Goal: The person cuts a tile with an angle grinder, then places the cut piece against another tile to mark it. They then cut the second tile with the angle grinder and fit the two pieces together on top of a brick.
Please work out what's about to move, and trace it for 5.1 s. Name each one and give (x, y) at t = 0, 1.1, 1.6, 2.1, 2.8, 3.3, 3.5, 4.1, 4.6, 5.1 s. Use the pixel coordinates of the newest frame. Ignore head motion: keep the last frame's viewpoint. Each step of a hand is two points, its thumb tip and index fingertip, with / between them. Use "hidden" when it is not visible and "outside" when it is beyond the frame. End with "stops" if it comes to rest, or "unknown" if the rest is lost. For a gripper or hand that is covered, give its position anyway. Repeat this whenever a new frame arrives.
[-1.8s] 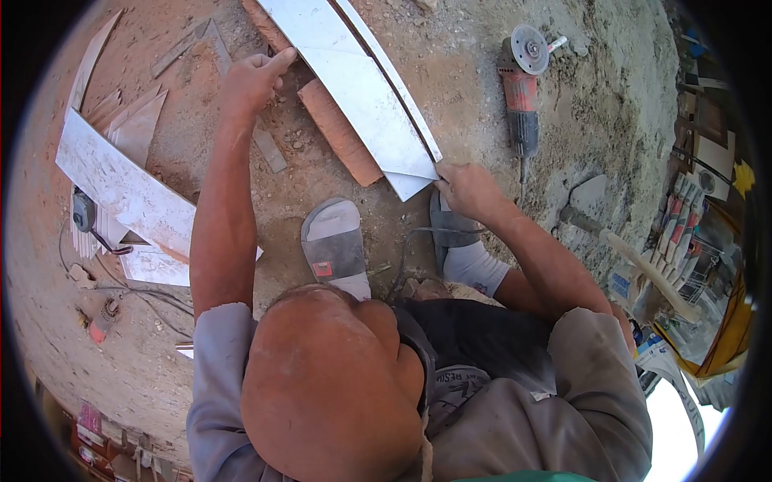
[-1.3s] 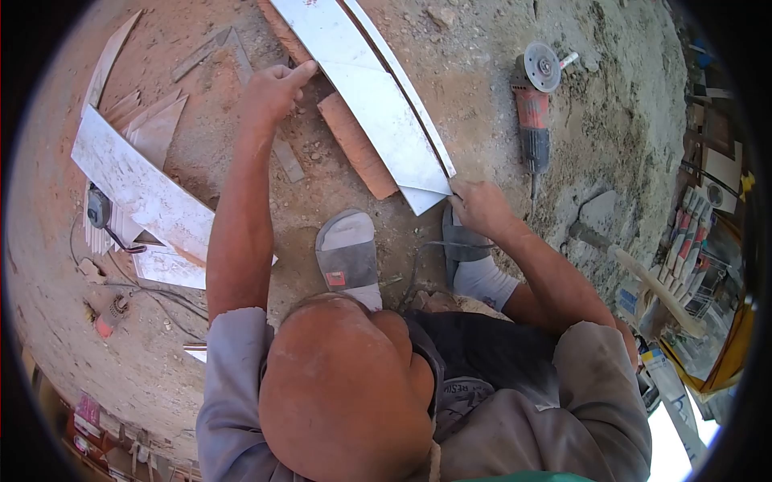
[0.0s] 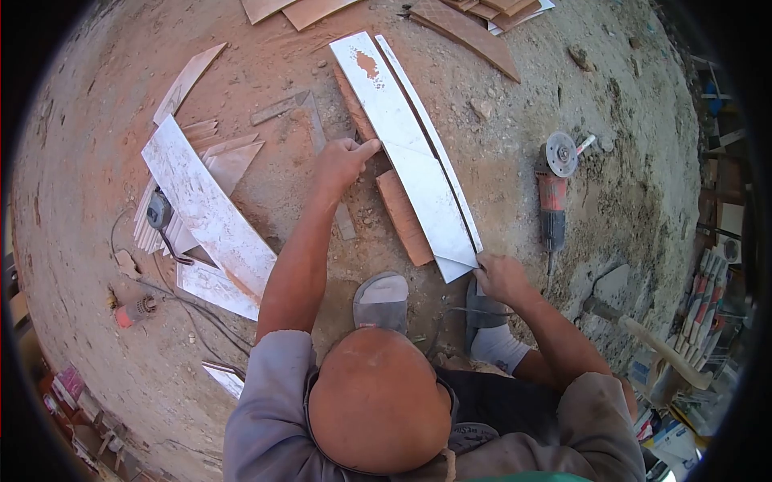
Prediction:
right hand: (476, 272)/(484, 268) (461, 222)/(470, 213) (427, 229)/(460, 194) stops

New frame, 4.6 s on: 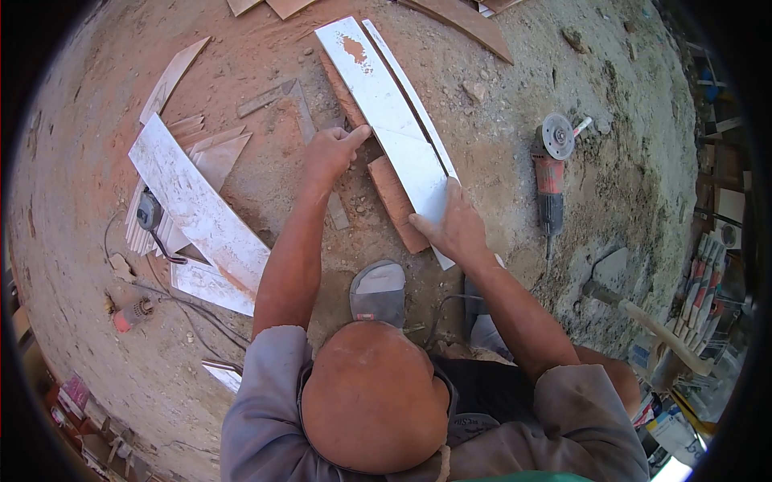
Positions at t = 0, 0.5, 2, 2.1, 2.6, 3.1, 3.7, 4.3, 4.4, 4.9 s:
white tile piece with slanted ends: (420, 186) (419, 186) (427, 197) (429, 195) (432, 199) (433, 198) (430, 194) stops
left hand: (366, 130)/(352, 153) (366, 130)/(351, 153) (368, 143)/(351, 148) (376, 141)/(358, 144) (393, 143)/(377, 156) (393, 142)/(382, 157) stops
right hand: (416, 220)/(455, 182) (417, 219)/(456, 182) (484, 229)/(486, 211) (487, 245)/(487, 227) (475, 259)/(479, 253) stops

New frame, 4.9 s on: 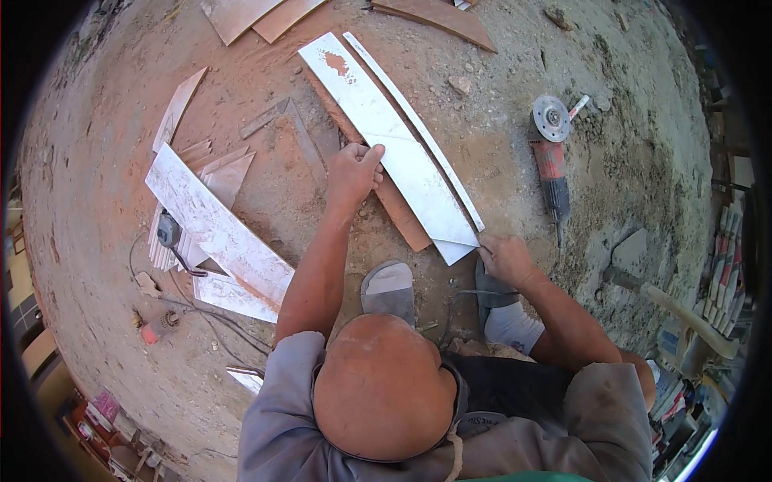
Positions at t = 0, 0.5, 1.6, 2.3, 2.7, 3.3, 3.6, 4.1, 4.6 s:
white tile piece with slanted ends: (425, 190) (422, 188) (339, 74) (340, 75) (339, 74) (341, 74) (357, 88) stops
left hand: (380, 147)/(376, 160) (381, 146)/(377, 160) (292, 59)/(295, 50) (294, 62)/(298, 50) (293, 57)/(296, 51) (297, 51)/(295, 50) stops
right hand: (480, 251)/(486, 248) (465, 229)/(478, 202) (345, 113)/(376, 83) (345, 112)/(374, 81) (345, 111)/(373, 80) (348, 111)/(378, 79) (401, 116)/(410, 104) (421, 146)/(423, 140) (419, 145)/(419, 143)

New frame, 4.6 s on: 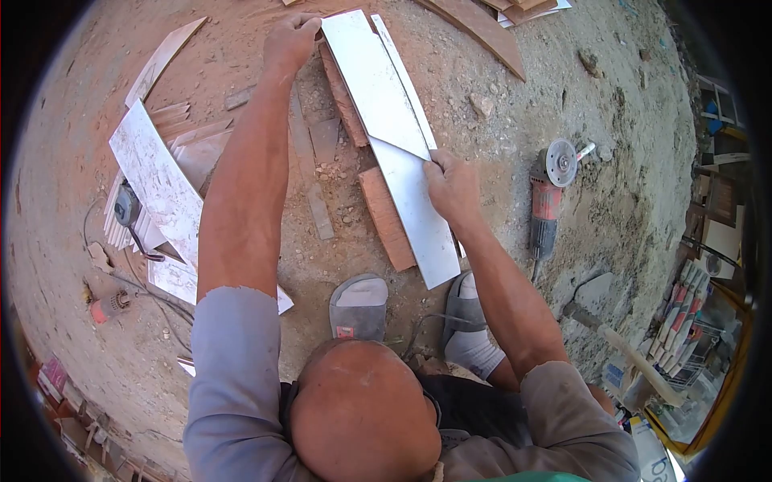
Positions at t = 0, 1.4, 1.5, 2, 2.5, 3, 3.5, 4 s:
left hand: (317, 20)/(315, 19) (314, 20)/(315, 19) (314, 21)/(314, 19) (314, 20)/(315, 20) (318, 29)/(313, 33) (348, 91)/(328, 96) (361, 106)/(350, 115) (353, 108)/(347, 115)

